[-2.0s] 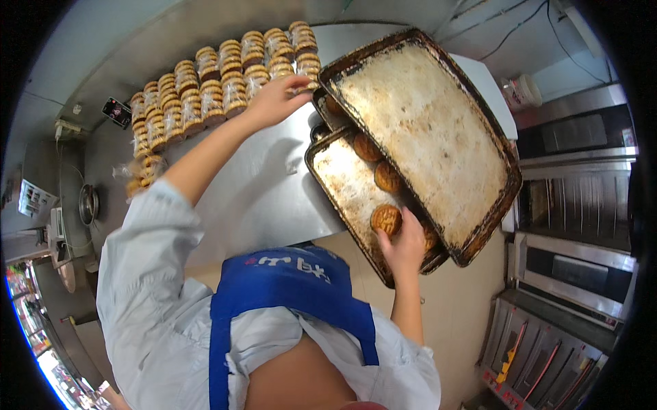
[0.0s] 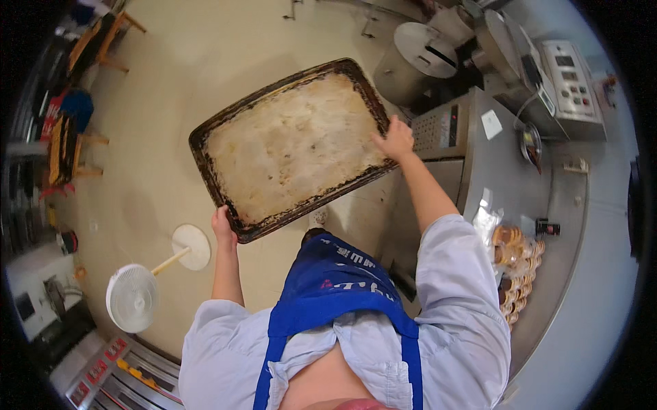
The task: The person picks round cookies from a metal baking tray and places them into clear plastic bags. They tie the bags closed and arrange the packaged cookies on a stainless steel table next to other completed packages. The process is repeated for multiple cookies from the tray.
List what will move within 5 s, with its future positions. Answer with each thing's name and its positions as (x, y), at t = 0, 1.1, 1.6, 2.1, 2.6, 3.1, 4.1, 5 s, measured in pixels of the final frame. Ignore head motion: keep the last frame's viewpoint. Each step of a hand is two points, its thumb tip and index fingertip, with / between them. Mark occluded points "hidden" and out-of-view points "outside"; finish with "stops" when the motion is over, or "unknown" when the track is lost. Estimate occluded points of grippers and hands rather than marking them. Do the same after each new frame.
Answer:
empty metal baking tray: (293, 147) (371, 100) stops
clear plastic bag: hidden (471, 217) (471, 217) (465, 230) (469, 305) (484, 284) (474, 308) (454, 312)
left hand: (222, 207)/(218, 208) (469, 272)/(482, 263) (487, 239)/(489, 237) (494, 228)/(496, 227) (507, 314)/(503, 315) (504, 306)/(501, 304) (509, 324)/(509, 327) (473, 348)/(471, 346)
right hand: (374, 137)/(393, 121) (480, 323)/(477, 316) (485, 280)/(482, 277) (502, 251)/(497, 252) (507, 320)/(505, 315) (498, 324)/(497, 318) (486, 354)/(483, 355) outside

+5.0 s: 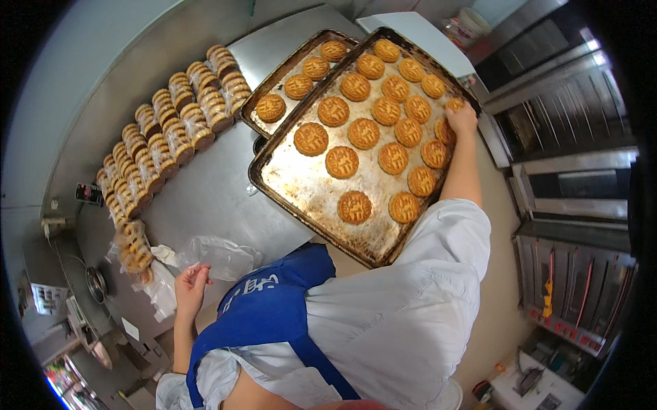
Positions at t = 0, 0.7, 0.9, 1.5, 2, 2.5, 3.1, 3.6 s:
clear plastic bag: (218, 257) (223, 253) (224, 253) (226, 253) (235, 242) (230, 257) (209, 273) (216, 271)
stack of round cookies: (455, 107) (429, 83) (429, 84) (432, 105) (423, 114) (253, 244) (193, 275) (196, 281)
left hand: (205, 270)/(208, 270) (227, 261)/(228, 259) (230, 258)/(231, 256) (213, 251)/(217, 247) (204, 263)/(208, 258) (188, 281)/(200, 281) (183, 322)/(194, 325) (175, 296)/(185, 301)
right hand: (447, 108)/(465, 103) (426, 75)/(446, 78) (421, 79)/(445, 79) (433, 94)/(430, 99) (420, 107)/(437, 98) (255, 255)/(251, 203) (192, 288)/(195, 253) (239, 205)/(240, 193)

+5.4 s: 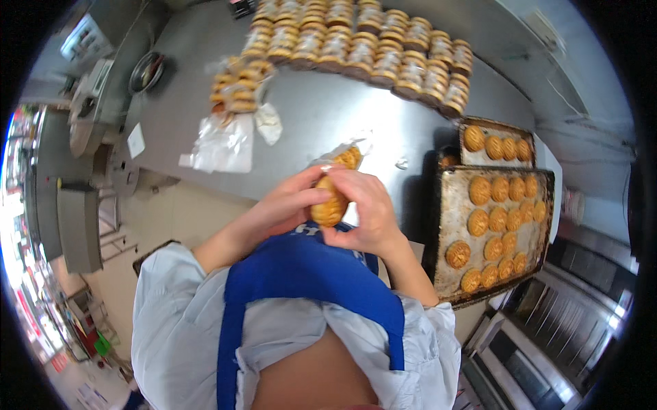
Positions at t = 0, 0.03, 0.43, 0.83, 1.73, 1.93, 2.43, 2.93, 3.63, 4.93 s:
clear plastic bag: (344, 157) (337, 158) (273, 172) (305, 156) (317, 158) (312, 141) (310, 151) (324, 151) (376, 199) (314, 185)
stack of round cookies: (347, 159) (342, 161) hidden hidden hidden (305, 148) hidden hidden (376, 200) hidden
round golden cookie: (327, 202) (326, 200) (287, 198) (289, 186) (303, 187) (299, 184) (296, 184) (300, 179) (436, 218) hidden
left hand: (329, 190)/(346, 169) (323, 192)/(341, 171) (272, 194)/(300, 167) (267, 166)/(303, 163) (286, 180)/(319, 158) (283, 185)/(310, 150) (283, 189)/(302, 151) (277, 165)/(311, 151) (343, 186)/(360, 178) (331, 205)/(348, 183)
right hand: (337, 221)/(344, 176) (328, 222)/(334, 180) (288, 232)/(316, 177) (374, 245)/(359, 222) (396, 220)/(365, 214) (397, 217)/(365, 213) (391, 210)/(356, 207) (400, 192)/(390, 191) (435, 217)/(450, 206) (342, 185)/(341, 179)

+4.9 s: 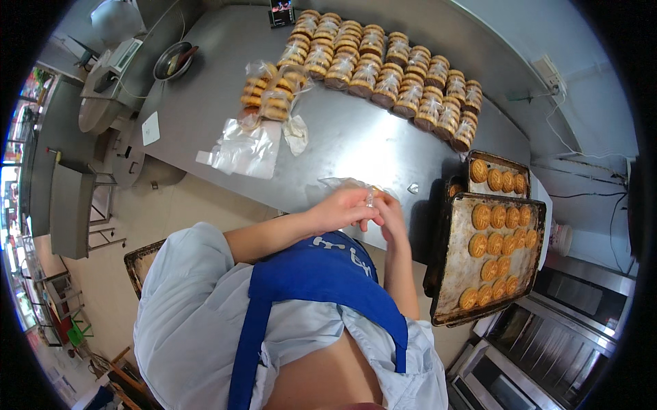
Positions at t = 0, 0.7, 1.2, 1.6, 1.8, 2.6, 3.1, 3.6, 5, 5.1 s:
clear plastic bag: (349, 195) (316, 195) (341, 192) (346, 181) (346, 181) (342, 184) (352, 199) (340, 189) (331, 186) (330, 192)
stack of round cookies: hidden (311, 196) (340, 192) (345, 183) (341, 185) (342, 182) hidden hidden (330, 193) (330, 196)
left hand: (375, 211)/(386, 195) (278, 207)/(282, 212) (329, 210)/(338, 196) (327, 211)/(338, 198) (316, 211)/(321, 206) (351, 222)/(352, 209) (341, 210)/(339, 209) (332, 199)/(329, 197) (327, 192)/(326, 189) (326, 187)/(324, 185)
right hand: (370, 199)/(367, 194) (360, 195)/(359, 202) (353, 194)/(354, 196) (359, 179)/(360, 178) (383, 151)/(388, 146) (362, 194)/(359, 200) (355, 210)/(356, 197) (341, 201)/(350, 183) (338, 186)/(339, 179) (332, 179)/(333, 175)

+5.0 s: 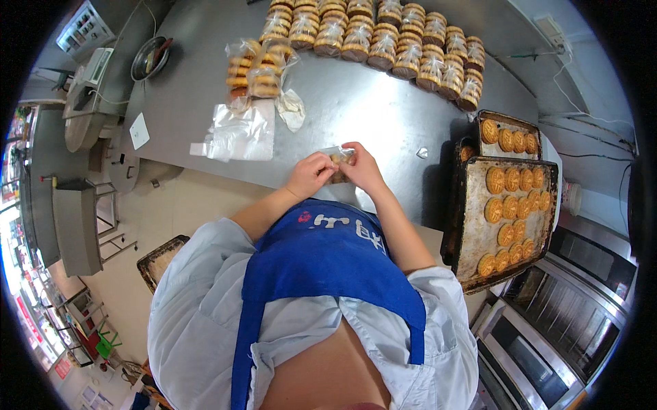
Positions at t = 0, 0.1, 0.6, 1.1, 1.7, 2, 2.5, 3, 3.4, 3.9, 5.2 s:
clear plastic bag: (337, 164) (337, 170) (327, 171) stops
left hand: (333, 171)/(332, 168) (331, 166)/(330, 164) (319, 162)/(318, 165) (321, 174)/(315, 172) (326, 179)/(322, 171) (326, 175)/(321, 169) (324, 175)/(320, 172) (324, 173)/(316, 171) (335, 179)/(333, 175) (326, 179)/(325, 180) (326, 175)/(324, 166)
right hand: (344, 164)/(345, 155) (337, 156)/(338, 152) (329, 169)/(329, 174) (331, 170)/(329, 175) (332, 172)/(334, 175) (334, 167)/(332, 170) (332, 176)/(334, 177) (327, 181)/(330, 178) (326, 181)/(330, 177) (331, 178)/(336, 171) (330, 179)/(332, 175)

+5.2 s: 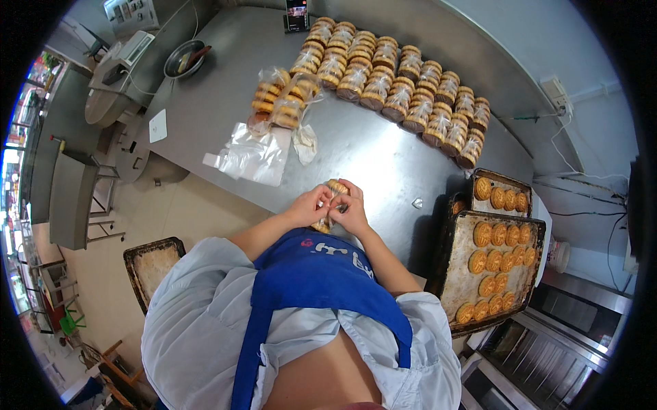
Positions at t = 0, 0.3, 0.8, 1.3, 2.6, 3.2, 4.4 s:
clear plastic bag: (330, 205) (329, 205) (330, 205) (331, 203) (287, 53) stops
stack of round cookies: (330, 205) (329, 205) (330, 205) (331, 203) (287, 53) stops
clear plastic bag: hidden hidden hidden hidden (246, 137) (239, 147) (327, 163)
left hand: (328, 207)/(328, 198) (327, 205)/(326, 196) (330, 207)/(330, 201) (335, 207)/(331, 188) (237, 114)/(236, 107) (223, 151)/(225, 143) (319, 179)/(318, 179)
right hand: (331, 211)/(334, 207) (331, 209)/(333, 206) (336, 207)/(337, 205) (348, 197)/(343, 201) (290, 169)/(292, 167) (244, 154)/(249, 153) (343, 192)/(337, 195)

